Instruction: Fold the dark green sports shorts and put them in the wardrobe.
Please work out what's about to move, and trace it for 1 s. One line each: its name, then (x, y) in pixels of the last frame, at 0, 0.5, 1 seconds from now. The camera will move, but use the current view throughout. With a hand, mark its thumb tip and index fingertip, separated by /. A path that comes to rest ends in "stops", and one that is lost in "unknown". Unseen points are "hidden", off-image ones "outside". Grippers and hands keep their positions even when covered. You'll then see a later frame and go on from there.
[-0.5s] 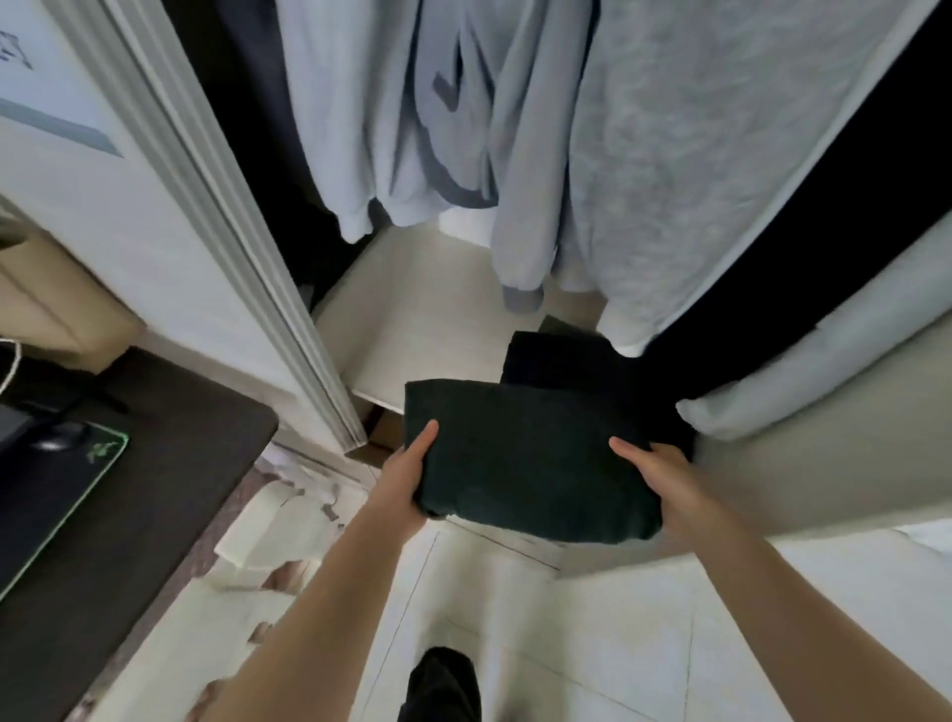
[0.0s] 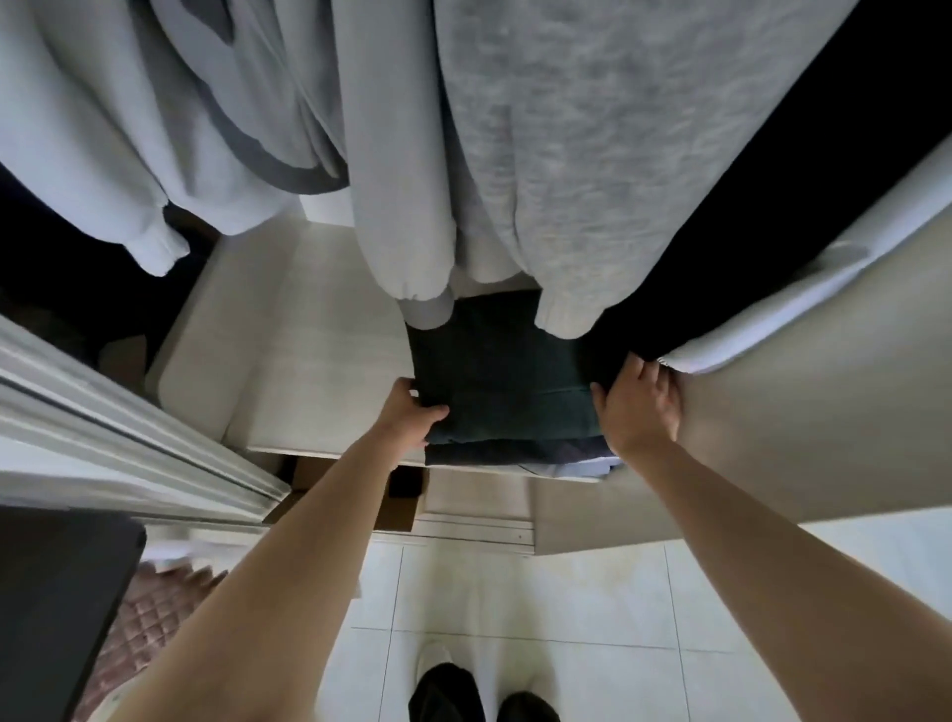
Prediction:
left hand: (448, 410)/(428, 388) (453, 403)/(434, 344) (459, 444)/(440, 355)
right hand: (596, 386)/(636, 361) (612, 429)/(624, 374) (606, 417)/(620, 359)

